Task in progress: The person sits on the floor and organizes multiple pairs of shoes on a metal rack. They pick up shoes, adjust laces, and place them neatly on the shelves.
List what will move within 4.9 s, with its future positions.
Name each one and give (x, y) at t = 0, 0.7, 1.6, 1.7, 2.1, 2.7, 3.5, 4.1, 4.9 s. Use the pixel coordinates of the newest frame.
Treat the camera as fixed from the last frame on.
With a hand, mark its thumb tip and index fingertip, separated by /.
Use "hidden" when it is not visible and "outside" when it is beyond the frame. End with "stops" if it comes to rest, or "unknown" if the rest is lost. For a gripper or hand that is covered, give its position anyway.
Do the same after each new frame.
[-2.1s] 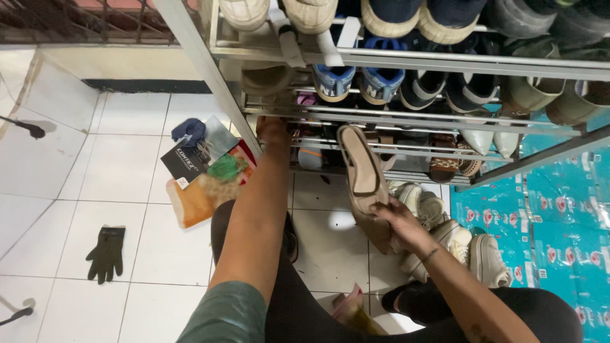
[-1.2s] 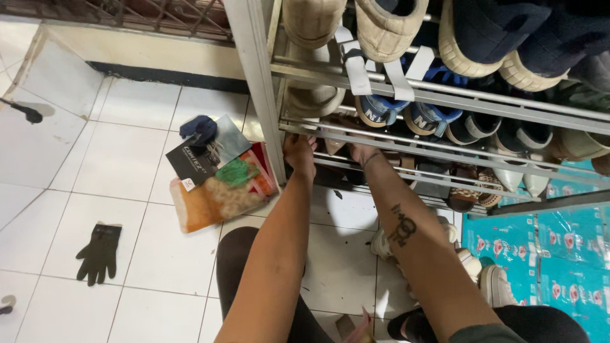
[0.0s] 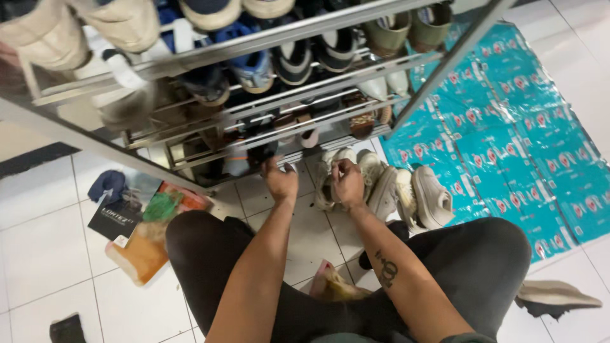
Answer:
cream yellowish sneaker: (344, 162) (348, 174) (350, 178) (350, 177) (346, 176) (342, 179) (341, 182) (367, 178) hidden
white and beige panelled sneaker: (370, 171) (370, 171) (370, 171) (370, 171) (368, 176) (366, 179) (364, 182) (392, 192) hidden
left hand: (286, 164)/(280, 156) (333, 200)/(331, 190) (325, 209)/(324, 206) (327, 205)/(323, 203) (338, 195)/(326, 188) (335, 201)/(324, 200) (336, 212)/(339, 208) (363, 204)/(366, 198) unknown
right hand: (335, 167)/(338, 167) (358, 190)/(355, 189) (359, 197)/(367, 192) (358, 199)/(364, 192) (350, 205)/(350, 191) (349, 208)/(347, 201) (354, 205)/(358, 200) (391, 209)/(398, 193) unknown

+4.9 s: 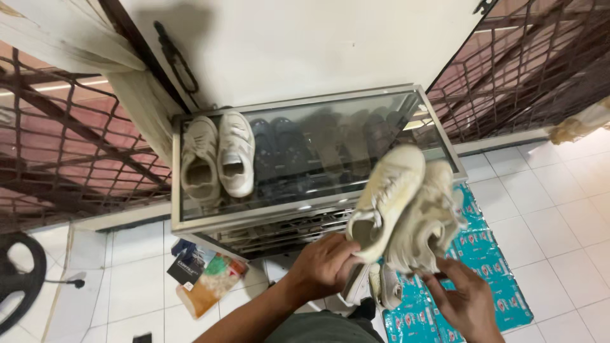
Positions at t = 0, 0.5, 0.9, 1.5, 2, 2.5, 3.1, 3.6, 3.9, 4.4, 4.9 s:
cream yellowish sneaker: (386, 202) (315, 152) (309, 158) stops
white and beige panelled sneaker: (426, 219) (357, 158) (352, 159) (345, 153) stops
white lace-up sneaker: (200, 162) (200, 162) (200, 162) (200, 162) (200, 162) (206, 157) (191, 149) (182, 147) (189, 146) (209, 174) (205, 171)
white lace-up sneaker: (236, 154) (236, 154) (236, 154) (236, 154) (236, 154) (246, 148) (238, 139) (243, 137) (237, 140) (258, 134) (255, 133)
left hand: (358, 260)/(356, 249) (311, 197)/(313, 190) (309, 196)/(311, 191) (321, 191)/(313, 181) (250, 199)/(228, 183) (247, 198)/(224, 193) (235, 185)/(212, 186) (229, 180)/(206, 183) (235, 181)/(212, 184) (217, 212)/(202, 205) (182, 205)/(190, 194)
right hand: (424, 273)/(429, 260) (369, 203)/(371, 189) (361, 195)/(362, 182) (358, 191)/(356, 178) (311, 202)/(314, 182) (270, 192)/(273, 172) (275, 182)/(274, 164) (269, 179)/(271, 164) (262, 182)/(266, 166) (276, 172)/(276, 158) (276, 173)/(273, 153)

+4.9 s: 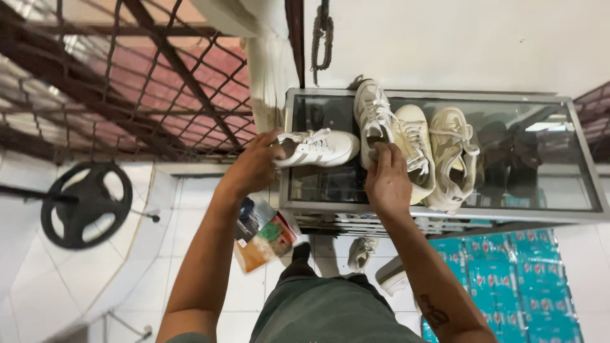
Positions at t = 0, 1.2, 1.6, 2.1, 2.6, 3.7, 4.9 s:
white lace-up sneaker: (315, 149) (290, 165) (291, 164) (283, 164) (286, 159) (278, 158) (276, 129)
white lace-up sneaker: (375, 122) (357, 122) stops
left hand: (272, 168)/(282, 160) (310, 172)/(310, 162) (312, 164)/(314, 156) (313, 154)/(314, 146) (290, 166)/(293, 151) (308, 166)/(321, 143) (322, 153)/(353, 146)
right hand: (373, 164)/(378, 144) (335, 177)/(335, 171) (326, 176)/(326, 166) (320, 174)/(324, 162) (356, 162)/(347, 157) (342, 169)/(345, 161) (339, 166)/(343, 155)

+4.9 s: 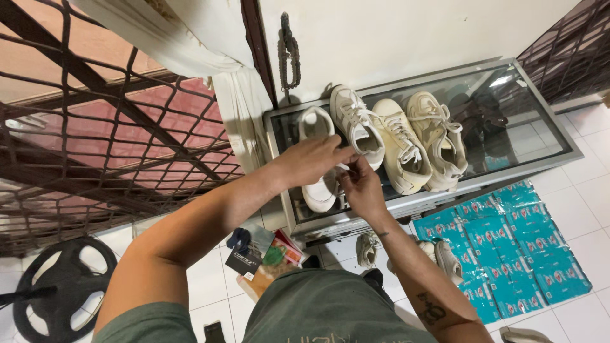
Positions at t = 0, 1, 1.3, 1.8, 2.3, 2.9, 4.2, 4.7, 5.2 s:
white lace-up sneaker: (318, 160) (313, 150) (325, 141) (325, 133) stops
white lace-up sneaker: (357, 126) (356, 127) (371, 111) (366, 109) (288, 140) (277, 157) (293, 153) (294, 146) (294, 144)
left hand: (322, 165)/(350, 149) (339, 202)/(299, 148) (349, 182)/(310, 139) (336, 144)/(303, 117) (231, 139)/(242, 127) (262, 201)/(259, 187) (308, 206)/(270, 162) (311, 197)/(276, 161) (312, 193)/(277, 159)
right hand: (341, 171)/(342, 161) (361, 167)/(369, 155) (371, 163)/(381, 154) (383, 167)/(392, 157) (352, 166)/(347, 157) (301, 165)/(302, 141) (325, 170)/(341, 143) stops

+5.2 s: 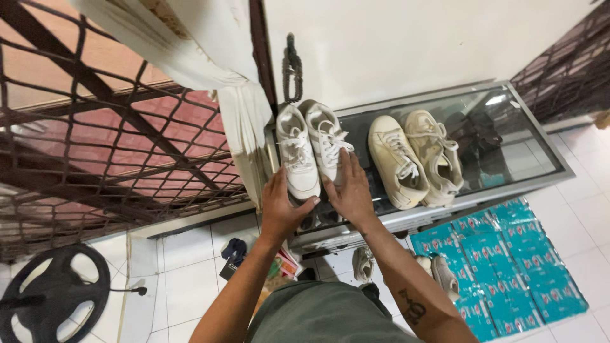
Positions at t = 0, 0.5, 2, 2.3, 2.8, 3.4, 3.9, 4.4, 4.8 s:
cream yellowish sneaker: (397, 162) (397, 162) (449, 151) (463, 155) (476, 131) (491, 122) (520, 108) stops
white and beige panelled sneaker: (435, 157) (435, 157) (488, 134) (493, 132) (493, 132) (496, 131) (468, 131) (419, 143) (393, 151)
left hand: (315, 201)/(281, 167) (351, 202)/(332, 172) (402, 192)/(404, 181) (389, 188)/(396, 180) (418, 149)/(388, 122) (452, 151)/(411, 121) (441, 126)/(412, 104) (404, 170)/(373, 145) (391, 185)/(361, 172)
right hand: (325, 180)/(346, 149) (383, 197)/(391, 179) (482, 164)/(498, 150) (460, 173)/(463, 144) (449, 176)/(459, 154) (506, 163)/(519, 150) (522, 165)/(527, 157) (485, 134)/(482, 115) (439, 150)/(437, 124)

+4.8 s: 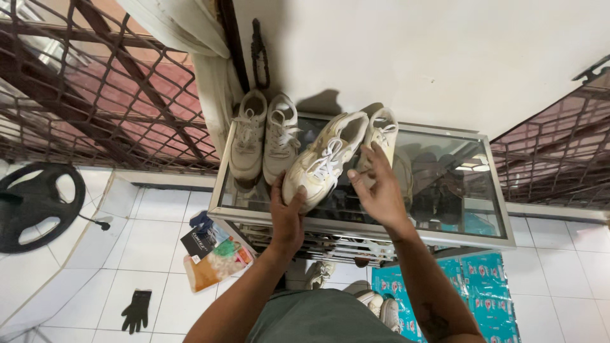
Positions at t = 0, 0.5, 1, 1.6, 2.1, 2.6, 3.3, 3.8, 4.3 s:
white and beige panelled sneaker: (326, 162) (332, 173) (333, 172) (335, 177) (337, 177) (337, 173) (322, 151) (319, 143) (321, 137)
left hand: (302, 190)/(289, 171) (320, 205)/(302, 185) (329, 199)/(302, 179) (324, 193)/(312, 182) (338, 160)/(346, 145) (336, 156)/(340, 148) (306, 149)/(302, 125) (283, 187)/(268, 150) (289, 185)/(272, 150)
right hand: (353, 170)/(364, 146) (354, 157)/(354, 145) (346, 159)/(340, 154) (352, 157)/(350, 153) (352, 162)/(349, 151) (352, 157)/(355, 146) (312, 196)/(339, 160) (305, 187)/(326, 158) (319, 183)/(348, 161)

